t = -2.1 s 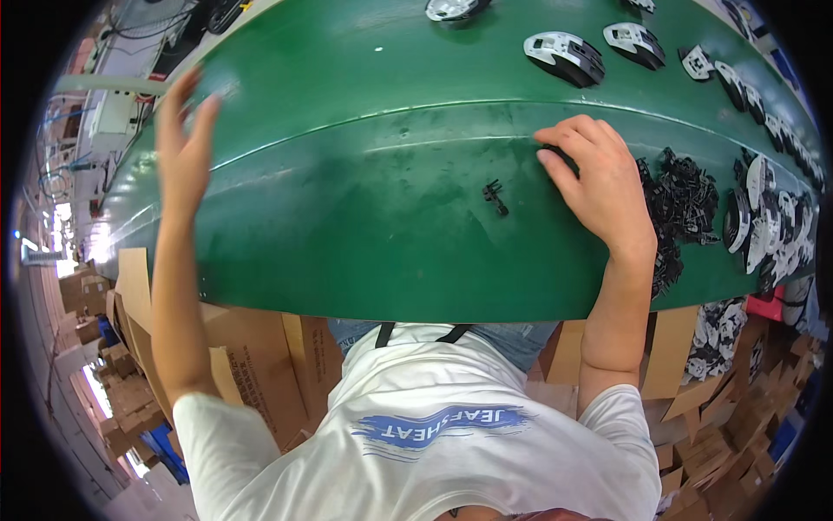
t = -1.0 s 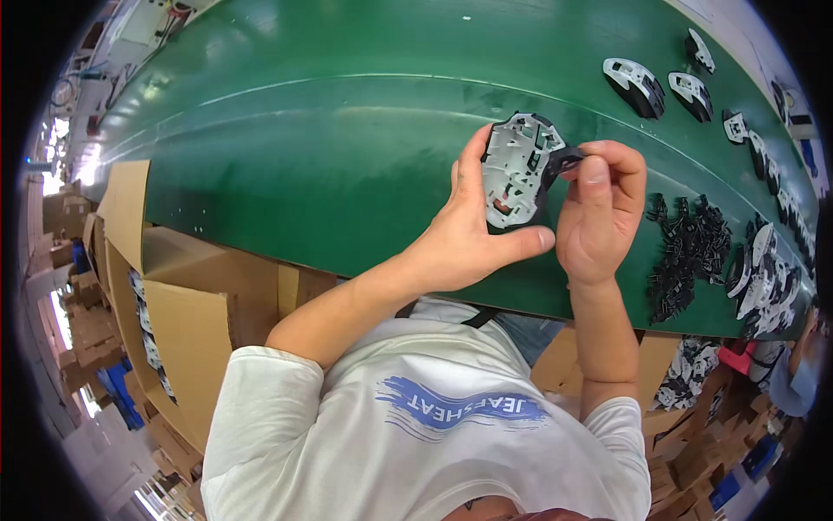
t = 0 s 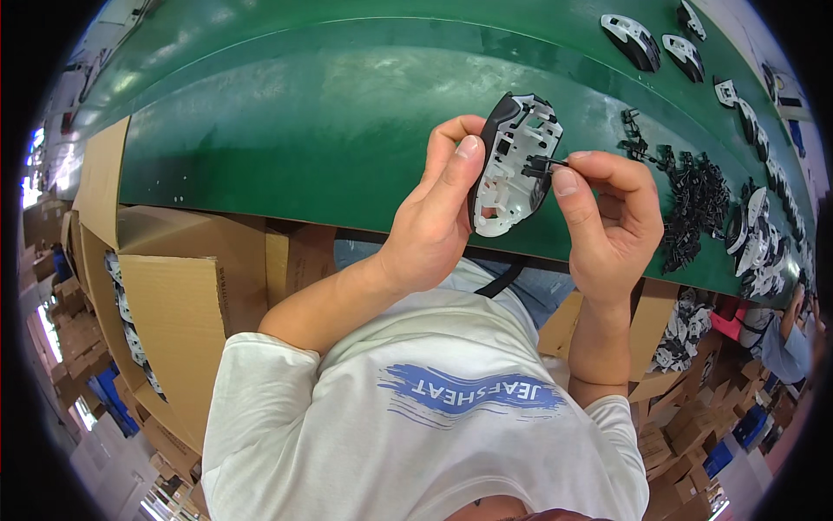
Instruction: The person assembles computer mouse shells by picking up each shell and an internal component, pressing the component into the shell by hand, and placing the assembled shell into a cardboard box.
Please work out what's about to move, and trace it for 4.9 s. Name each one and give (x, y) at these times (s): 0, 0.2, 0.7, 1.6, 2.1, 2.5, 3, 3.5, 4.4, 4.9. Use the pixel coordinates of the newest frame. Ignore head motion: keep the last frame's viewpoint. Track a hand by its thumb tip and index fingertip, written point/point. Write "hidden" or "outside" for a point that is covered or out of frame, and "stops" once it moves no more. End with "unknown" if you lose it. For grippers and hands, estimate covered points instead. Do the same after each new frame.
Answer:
white and black mouse shell: (515, 164) (518, 173) (517, 174) (526, 196) (534, 200) (524, 192) (520, 192) (508, 190) (124, 350) hidden
small black plastic component: (539, 167) (526, 164) (514, 175) (525, 189) (532, 198) (522, 189) (516, 192) (504, 181) hidden hidden
small black plastic component: hidden hidden hidden hidden hidden hidden hidden hidden (625, 121) (581, 166)
left hand: (463, 134)/(489, 123) (476, 144)/(492, 127) (475, 147)/(501, 130) (502, 172)/(512, 157) (493, 155)/(531, 149) (503, 212)/(520, 160) (492, 202)/(501, 161) (491, 204)/(497, 142) (115, 342)/(121, 339) outside
right hand: (556, 178)/(575, 156) (541, 163)/(560, 143) (531, 172)/(546, 173) (537, 194)/(542, 188) (563, 202)/(585, 163) (540, 214)/(563, 157) (513, 210)/(560, 140) (513, 226)/(547, 124) (625, 124)/(632, 117) (586, 171)/(593, 170)

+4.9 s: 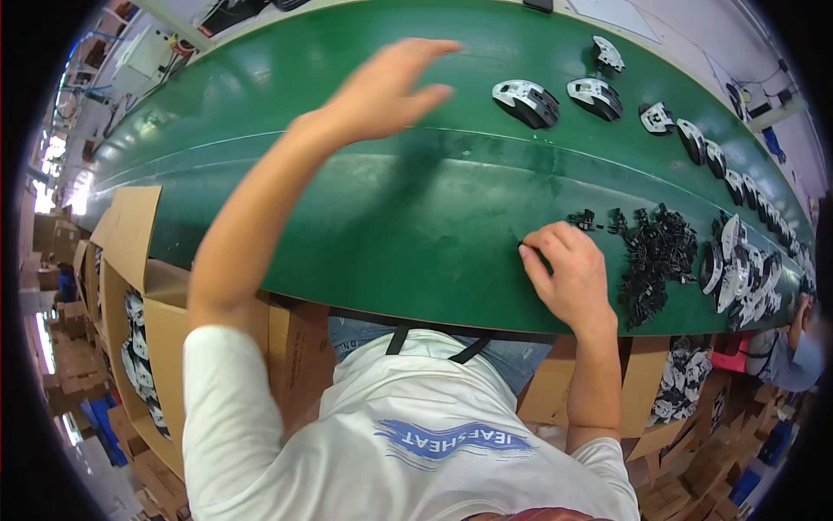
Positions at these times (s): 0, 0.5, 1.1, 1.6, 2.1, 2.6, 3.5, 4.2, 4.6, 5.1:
white and black mouse shell: (526, 103) (495, 98) (418, 250) (444, 266) (438, 268) (444, 283) (457, 265) (175, 283) (123, 345) hidden
small black plastic component: (523, 245) (520, 261) (433, 254) (454, 274) (440, 265) (441, 279) (459, 264) (173, 275) hidden hidden
left hand: (440, 91)/(454, 45) (495, 68)/(502, 75) (381, 219)/(432, 204) (414, 231)/(464, 226) (402, 232)/(459, 227) (406, 232)/(467, 237) (441, 276)/(446, 239) (169, 295)/(155, 272) (109, 334)/(110, 339) (248, 88)/(247, 67)
right hand: (528, 249)/(535, 247) (526, 267)/(533, 261) (443, 250)/(451, 243) (470, 270)/(469, 264) (457, 267)/(460, 264) (463, 275)/(468, 233) (463, 279)/(478, 223) (598, 211)/(609, 197) (610, 203)/(614, 196) (568, 232)/(569, 223)

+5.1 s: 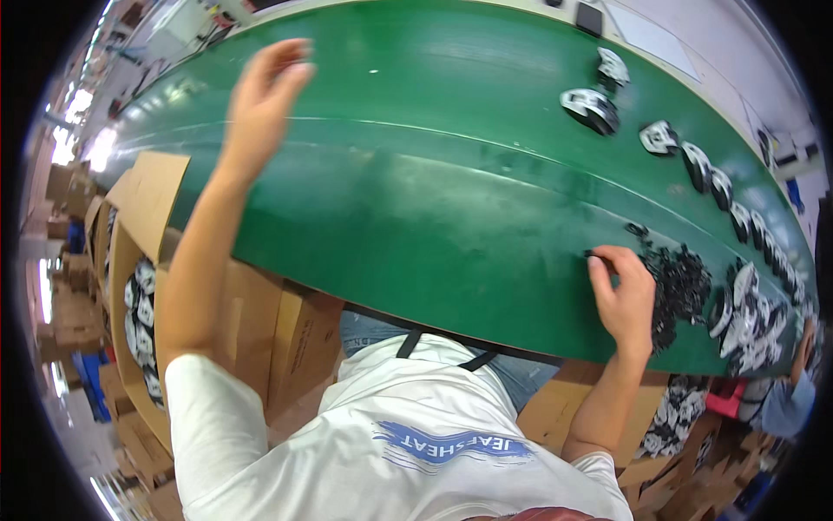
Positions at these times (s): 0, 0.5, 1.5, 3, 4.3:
white and black mouse shell: (590, 109) (609, 113) (433, 210) (486, 282) (498, 292)
small black plastic component: (590, 254) (585, 254) (569, 224) (482, 279) hidden
left hand: (299, 67)/(300, 46) (608, 127)/(601, 88) (404, 176)/(448, 179) (457, 239)/(510, 248) (477, 266)/(508, 269)
right hand: (598, 260)/(601, 251) (595, 261)/(598, 255) (564, 226)/(571, 210) (503, 276)/(512, 269) (504, 293)/(514, 293)

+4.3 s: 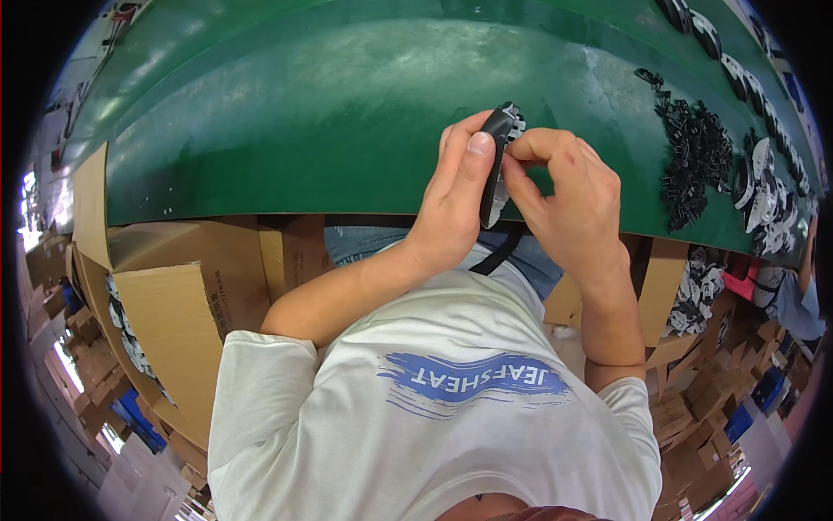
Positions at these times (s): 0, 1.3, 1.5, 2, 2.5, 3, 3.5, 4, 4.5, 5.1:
white and black mouse shell: (500, 159) (493, 153) (495, 157) (500, 162) (513, 161) (500, 157) (494, 147) (484, 145) (277, 120) (97, 316)
small black plastic component: hidden (489, 152) (491, 155) (494, 158) (510, 160) (497, 155) (489, 145) (483, 145) (283, 113) hidden
left hand: (466, 128)/(506, 128) (452, 119)/(492, 98) (454, 121)/(497, 100) (463, 119)/(508, 109) (500, 180)/(509, 126) (478, 172)/(489, 127) (479, 163)/(483, 122) (449, 101)/(483, 89) (196, 141)/(254, 79) (81, 313)/(82, 309)
right hand: (510, 157)/(524, 153) (506, 148)/(525, 142) (506, 151)/(517, 146) (525, 145)/(539, 116) (529, 161)/(545, 101) (506, 175)/(530, 103) (505, 164)/(519, 91) (523, 173)/(514, 61) (562, 47)/(564, 9) (627, 61)/(618, 31)

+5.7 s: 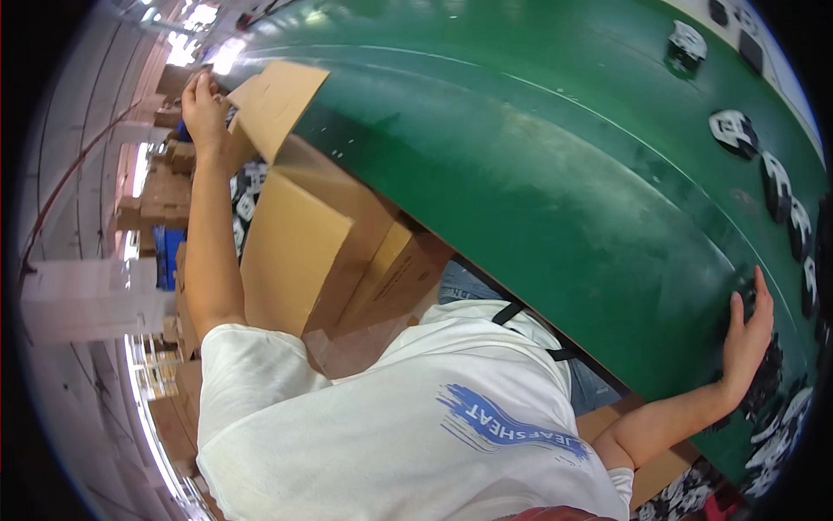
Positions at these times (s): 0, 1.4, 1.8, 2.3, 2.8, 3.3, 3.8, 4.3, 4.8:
white and black mouse shell: (687, 43) (611, 168) (598, 216) (609, 259) (612, 270) (613, 264) (611, 269) stops
small black plastic component: hidden (661, 285) (653, 285) (628, 269) (620, 269) (611, 281) stops
left hand: (201, 79)/(205, 75) (607, 189)/(612, 167) (593, 218)/(600, 164) (609, 236)/(613, 224) (601, 233)/(616, 237) (596, 225)/(615, 234) (594, 232)/(613, 233) (595, 241)/(613, 236) (594, 237)/(615, 241)
right hand: (744, 294)/(759, 265) (672, 300)/(676, 292) (658, 304)/(662, 295) (626, 294)/(636, 288) (619, 295)/(629, 291) (621, 305)/(628, 294) (617, 310)/(622, 307) stops

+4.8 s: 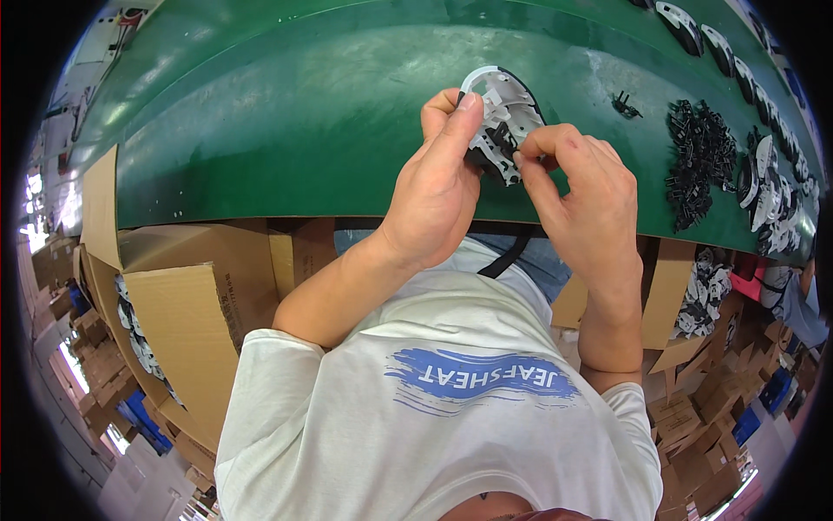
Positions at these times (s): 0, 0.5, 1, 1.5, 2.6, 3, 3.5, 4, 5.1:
white and black mouse shell: (501, 124) (511, 126) (506, 133) (534, 153) (532, 174) (537, 259) (515, 251) (528, 217) (513, 153)
small black plastic component: (505, 141) (507, 131) (508, 141) (538, 149) hidden hidden hidden hidden (511, 151)
left hand: (452, 97)/(481, 89) (463, 105)/(494, 94) (465, 112)/(487, 97) (448, 125)/(514, 120) (507, 209)/(511, 143) (539, 266)/(503, 247) (529, 265)/(483, 246) (510, 224)/(494, 188) (493, 170)/(484, 121)
right hand: (527, 158)/(535, 156) (531, 151)/(540, 148) (531, 158)/(539, 145) (585, 137)/(581, 102) (535, 184)/(557, 115) (547, 245)/(577, 234) (530, 240)/(548, 237) (531, 217)/(550, 186) (520, 166)/(568, 114)

